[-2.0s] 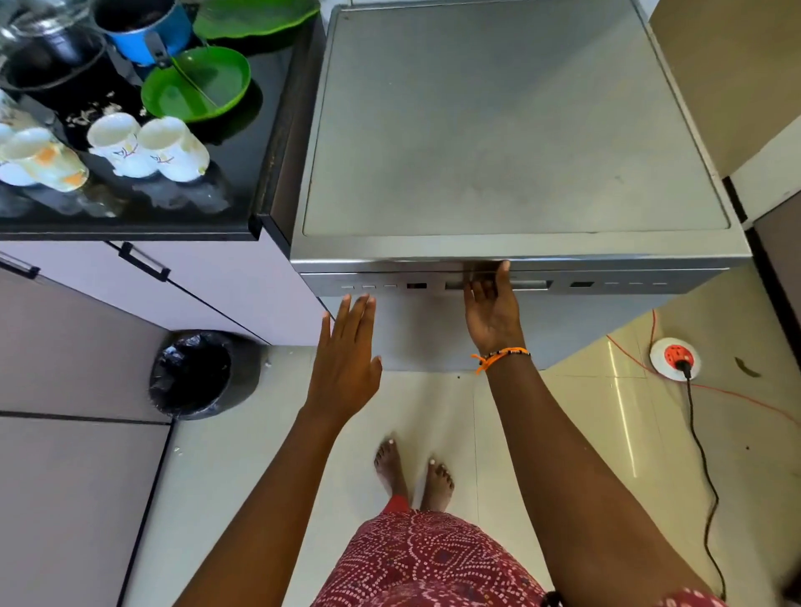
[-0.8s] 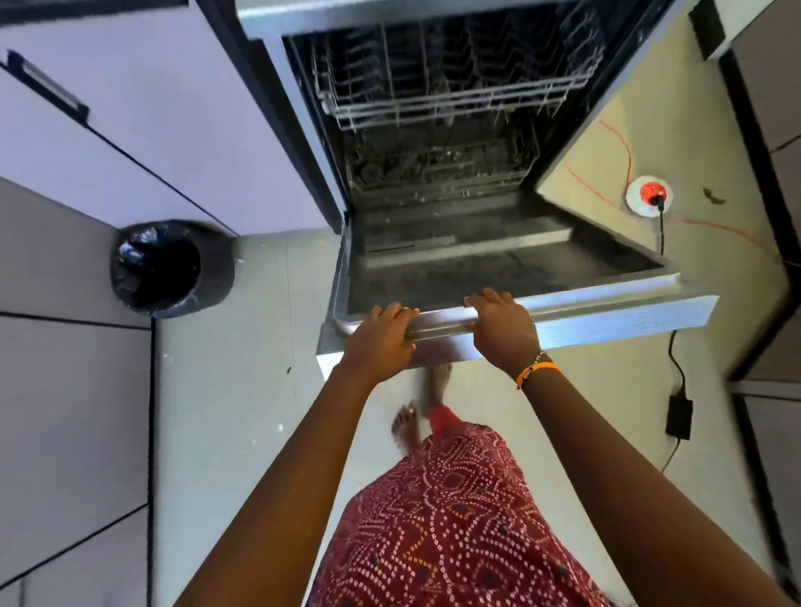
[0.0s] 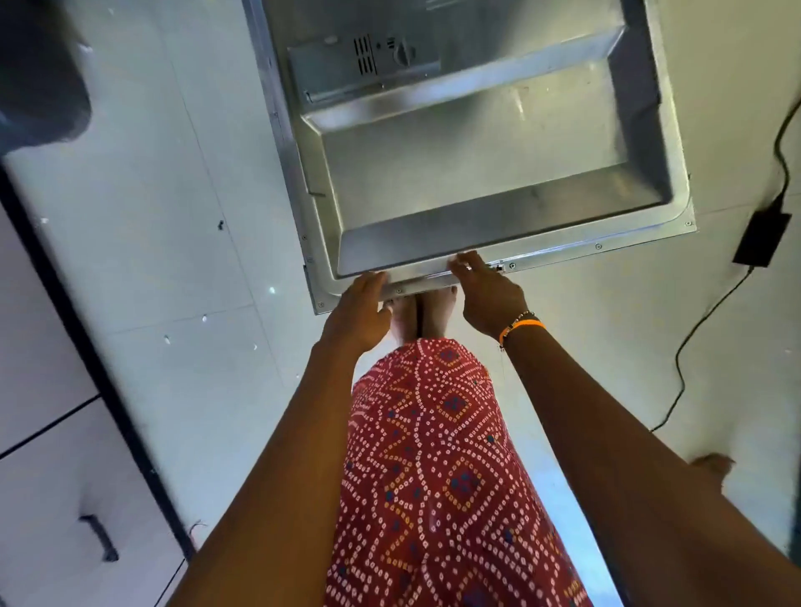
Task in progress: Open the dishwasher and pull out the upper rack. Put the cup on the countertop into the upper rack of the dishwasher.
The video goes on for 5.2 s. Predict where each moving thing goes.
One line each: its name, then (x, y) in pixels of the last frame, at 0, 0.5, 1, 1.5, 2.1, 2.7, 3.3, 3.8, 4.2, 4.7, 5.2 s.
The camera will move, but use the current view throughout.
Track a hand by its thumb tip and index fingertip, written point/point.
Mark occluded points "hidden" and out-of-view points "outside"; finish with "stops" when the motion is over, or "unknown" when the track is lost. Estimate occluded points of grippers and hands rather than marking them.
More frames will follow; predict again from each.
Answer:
steel dishwasher door: (476, 113) (463, 130) (449, 83) stops
left hand: (390, 304)/(385, 268) (369, 290)/(368, 266) (316, 143)/(342, 115) unknown
right hand: (473, 289)/(452, 259) (449, 277)/(446, 257) (410, 115)/(407, 97) unknown

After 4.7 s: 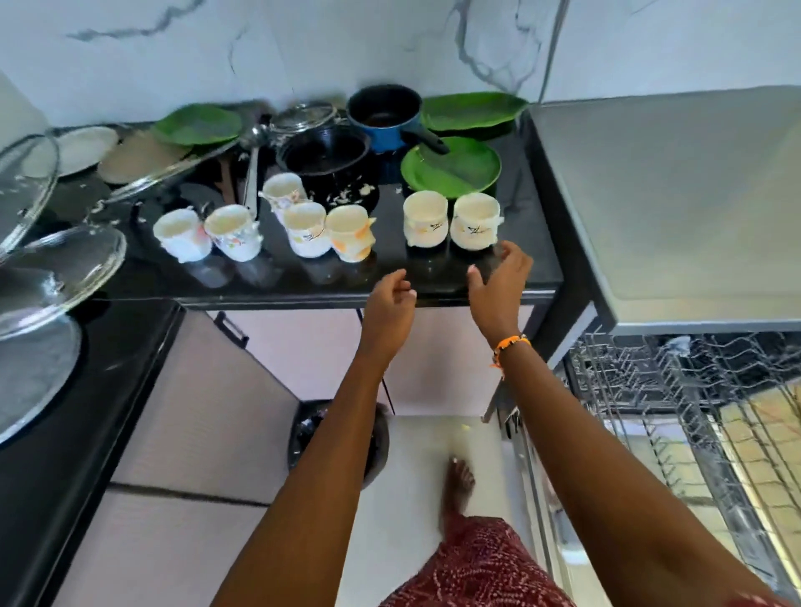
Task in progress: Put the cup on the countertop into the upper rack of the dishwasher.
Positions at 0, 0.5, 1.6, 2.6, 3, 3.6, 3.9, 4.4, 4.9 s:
white cup with dark motif: (425, 219) (427, 218) (656, 440) (654, 500) (645, 501) stops
white cup with dark motif: (476, 221) (476, 219) (716, 526) (667, 555) stops
white cup with dark sprig pattern: (307, 229) (307, 229) (307, 229) (307, 229) (307, 229) (307, 229) (307, 229) (319, 223) (477, 260)
white cup with orange pattern: (350, 233) (350, 233) (350, 233) (350, 233) (350, 233) (350, 233) (350, 233) (374, 238) (520, 301)
left hand: (410, 287)/(404, 269) (444, 245)/(409, 217) (639, 467)/(657, 413) (650, 490)/(663, 479) (656, 452)/(666, 451) (406, 293)/(415, 285) (322, 272)/(312, 257) (338, 242)/(299, 234) (491, 289)/(461, 256)
right hand: (469, 270)/(498, 245) (456, 236)/(495, 211) (675, 524)/(746, 530) (668, 569)/(672, 535) (684, 495)/(666, 477) (449, 287)/(437, 287) (351, 260)/(368, 229) (356, 257)/(386, 233) (516, 312)/(534, 301)

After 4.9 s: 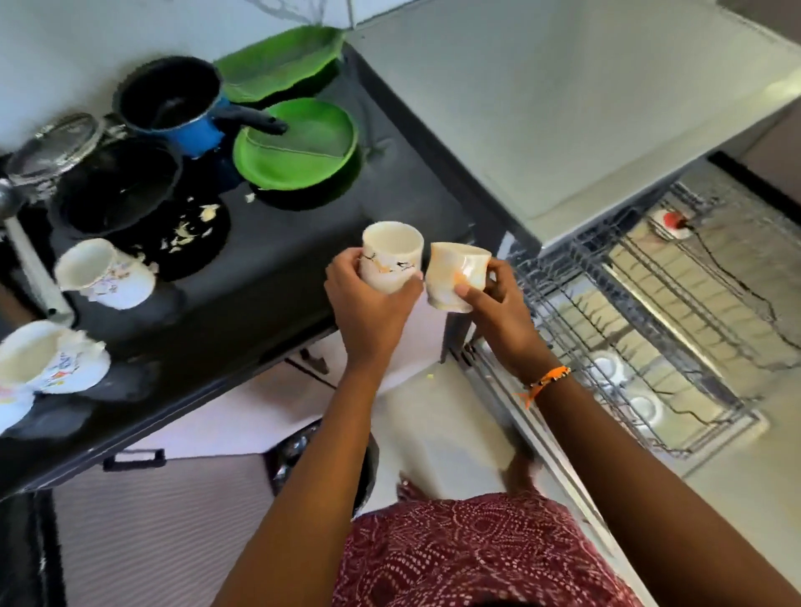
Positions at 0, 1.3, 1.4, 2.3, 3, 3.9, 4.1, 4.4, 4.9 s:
white cup with dark sprig pattern: (392, 255) (685, 321) (681, 329) (677, 325) (644, 352) stops
white cup with orange pattern: (456, 277) (680, 367) (675, 368) (667, 370) stops
white cup with colourful flowers: (56, 358) (56, 358) (56, 358) (56, 358) (56, 358) (56, 358) (50, 355) (55, 341) (172, 312)
white cup with red floral band: (105, 274) (105, 274) (105, 274) (105, 274) (105, 274) (105, 274) (104, 273) (105, 275) (242, 274)
left hand: (418, 276)/(368, 252) (654, 336)/(669, 304) (652, 346)/(667, 315) (643, 333)/(647, 321) (474, 325)/(476, 310) (105, 378)/(39, 393) (108, 344)/(14, 371) (107, 333)/(33, 348) (223, 318)/(151, 309)
right hand: (456, 289)/(465, 265) (681, 376)/(690, 349) (674, 376)/(685, 348) (672, 371)/(685, 353) (503, 314)/(498, 315) (147, 321)/(152, 283) (111, 310)/(127, 252) (100, 308)/(113, 256) (228, 300)/(260, 252)

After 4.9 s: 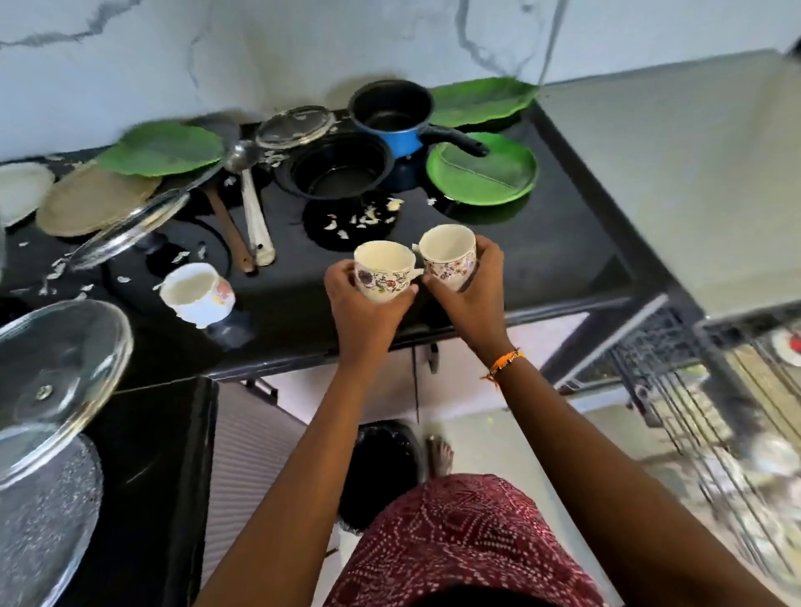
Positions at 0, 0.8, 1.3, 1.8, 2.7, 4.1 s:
white cup with colourful flowers: (384, 270) outside outside outside outside outside
white cup with red floral band: (448, 257) outside outside outside stops
white cup with pink flower: (198, 294) hidden hidden hidden hidden (183, 287)
left hand: (413, 289)/(361, 264) outside outside outside (762, 403)/(769, 394) (229, 298)/(152, 303)
right hand: (425, 275)/(462, 244) outside outside outside (778, 413)/(774, 408) (264, 285)/(257, 284)

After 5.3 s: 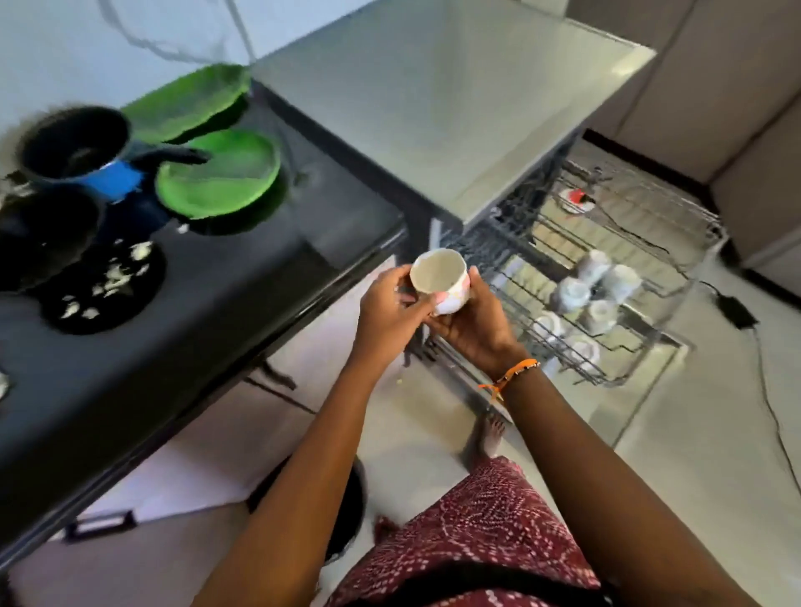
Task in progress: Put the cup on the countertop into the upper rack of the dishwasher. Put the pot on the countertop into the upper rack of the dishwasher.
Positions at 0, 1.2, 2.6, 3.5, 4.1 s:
white cup with pink flower: (441, 280) (660, 217) (666, 244) hidden hidden
black pot: (40, 235) (40, 235) (40, 235) (40, 235) (25, 219)
left hand: (443, 297)/(423, 275) (608, 255)/(608, 251) (394, 313)/(390, 302) (107, 272)/(98, 273) (53, 257)/(55, 255)
right hand: (468, 269)/(430, 275) (628, 254)/(636, 239) (397, 293)/(390, 294) (157, 186)/(148, 180) (164, 148)/(152, 132)

